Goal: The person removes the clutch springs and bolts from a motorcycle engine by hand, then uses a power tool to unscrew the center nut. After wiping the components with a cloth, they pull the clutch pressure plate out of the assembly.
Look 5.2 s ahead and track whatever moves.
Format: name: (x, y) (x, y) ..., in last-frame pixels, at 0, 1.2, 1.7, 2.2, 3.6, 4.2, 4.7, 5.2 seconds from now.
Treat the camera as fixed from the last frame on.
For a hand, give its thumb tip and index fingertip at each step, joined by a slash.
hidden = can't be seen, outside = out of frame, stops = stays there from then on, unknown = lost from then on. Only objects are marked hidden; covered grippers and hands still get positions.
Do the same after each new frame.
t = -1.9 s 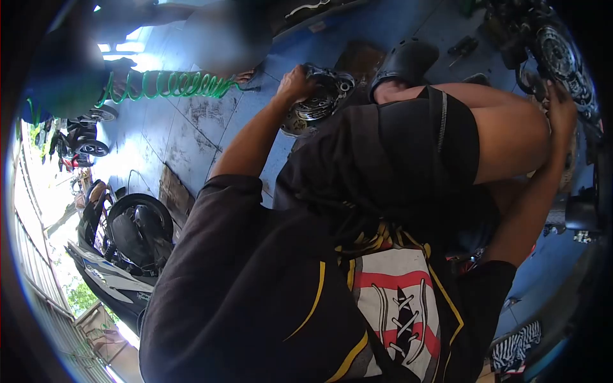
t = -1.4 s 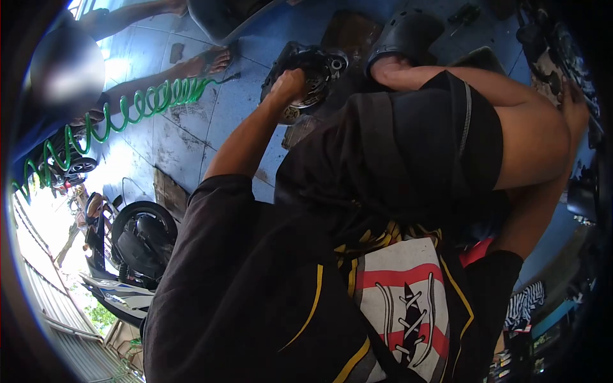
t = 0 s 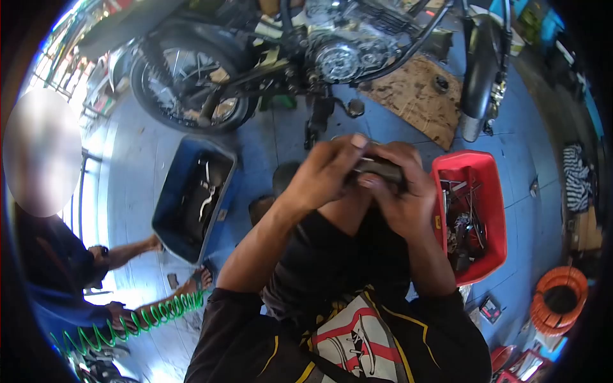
left hand: (358, 141)/(360, 166) (333, 66)/(336, 70) (331, 69)/(331, 71) (326, 61)/(327, 71) (334, 66)/(321, 68) (333, 64)/(325, 68) (334, 67)/(327, 71) (338, 71)/(334, 66)
right hand: (366, 180)/(380, 151) (350, 67)/(363, 57) (347, 69)/(357, 58) (355, 64)/(356, 62) (351, 66)/(358, 71) (352, 64)/(357, 69) (350, 64)/(356, 67) (346, 70)/(347, 63)

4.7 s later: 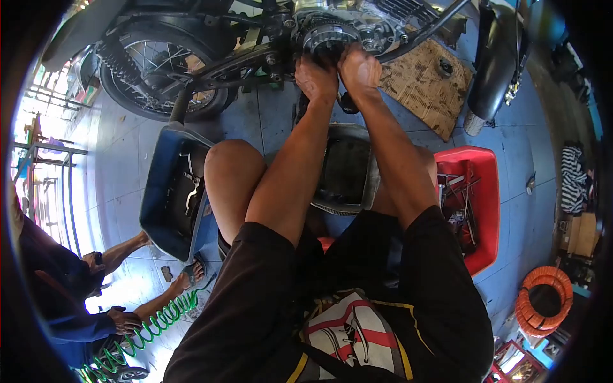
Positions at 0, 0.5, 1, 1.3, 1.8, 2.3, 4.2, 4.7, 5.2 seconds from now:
dirty yellowish cloth rag: hidden hidden hidden hidden hidden hidden (445, 240) (443, 233) (473, 218)
left hand: (325, 54)/(316, 58) (331, 59)/(325, 53) (332, 58)/(326, 53) (332, 58)/(325, 52) (334, 57)/(327, 52) (319, 55)/(315, 53) (199, 180)/(206, 178) (167, 31)/(159, 18) (501, 175)/(486, 140)
right hand: (346, 51)/(353, 55) (341, 59)/(342, 50) (340, 58)/(341, 51) (341, 60)/(341, 55) (343, 60)/(339, 54) (349, 59)/(346, 57) (465, 239)/(470, 239) (445, 238)/(450, 234) (466, 227)/(477, 224)

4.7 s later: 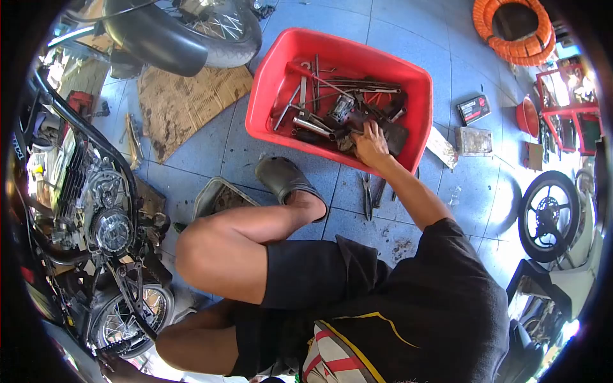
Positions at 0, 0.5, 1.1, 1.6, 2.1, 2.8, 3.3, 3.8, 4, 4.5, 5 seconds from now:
round silver clutch pressure plate assembly: (113, 231) (113, 231) (113, 231) (113, 231) (113, 231) (114, 229) (116, 217) stops
dirty yellowish cloth rag: (349, 143) (268, 186) (111, 335) (71, 327) (131, 313) (152, 286) (149, 268) (149, 275) stops
slim metal hand tool: (394, 194) (394, 194) (402, 187) (393, 189) (361, 195) (96, 223) (88, 214) (92, 216) (94, 207) (83, 199) (122, 233)
left hand: (100, 350)/(93, 347) (109, 340)/(100, 297) (85, 318)/(65, 306) unknown
right hand: (356, 143)/(356, 132) (282, 197)/(289, 172) (399, 192)/(401, 192) (412, 166)/(416, 164) (365, 177)/(371, 202) (101, 214)/(99, 208) (94, 208)/(95, 200) (101, 209)/(95, 200) (96, 196)/(95, 190) (98, 189)/(94, 189) (136, 229)/(134, 218)

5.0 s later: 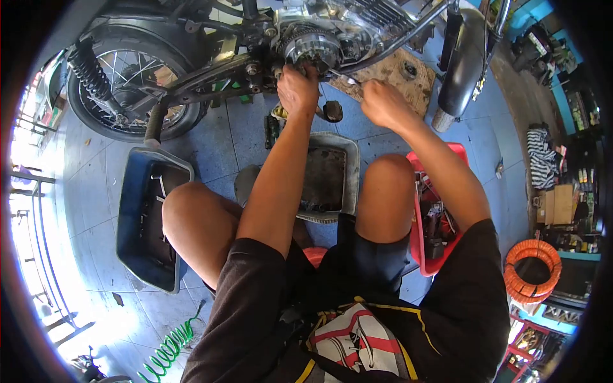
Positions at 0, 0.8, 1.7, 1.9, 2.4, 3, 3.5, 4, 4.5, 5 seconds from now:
round silver clutch pressure plate assembly: (312, 52) (310, 52) (310, 55) (310, 53) (309, 51) (313, 54) (351, 66) (410, 95) (412, 114) (391, 124)
dirty yellowish cloth rag: (280, 112) (279, 114) (278, 113) (279, 112) (279, 113) (279, 115) (317, 123) (306, 154) (394, 131) (390, 118)
slim metal hand tool: (347, 79) (338, 77) (340, 78) (338, 79) (338, 75) (342, 84) (389, 90) hidden hidden hidden
small metal washer: hidden hidden hidden hidden hidden hidden hidden (423, 101) (423, 117) (401, 127)
left hand: (307, 64)/(296, 74) (312, 66)/(299, 80) (312, 65)/(302, 78) (310, 64)/(300, 78) (311, 65)/(298, 78) (313, 66)/(299, 77) (333, 94)/(327, 89) (362, 104)/(356, 87) (414, 149)/(440, 100) (402, 142)/(410, 104)
right hand: (366, 100)/(367, 94) (344, 84)/(342, 90) (342, 89)/(340, 98) (338, 91)/(332, 92) (336, 84)/(330, 93) (340, 94)/(336, 99) (391, 112)/(389, 115) (445, 148)/(439, 137) (426, 149)/(419, 133) (408, 152)/(398, 133)

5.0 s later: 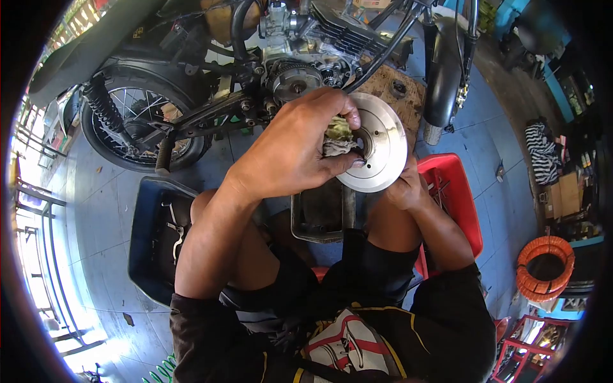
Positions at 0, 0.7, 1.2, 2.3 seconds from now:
round silver clutch pressure plate assembly: (366, 143) (410, 125) (434, 127) (440, 131)
dirty yellowish cloth rag: (338, 137) (283, 166) (307, 137) (317, 125)
small metal washer: (362, 144) (305, 121) (302, 98) hidden
left hand: (353, 156)/(352, 123) (302, 120)/(299, 117) (303, 103)/(296, 99) (300, 91)/(290, 104)
right hand: (372, 164)/(362, 149) (407, 164)/(402, 141) (427, 167)/(423, 154) (431, 171)/(426, 156)

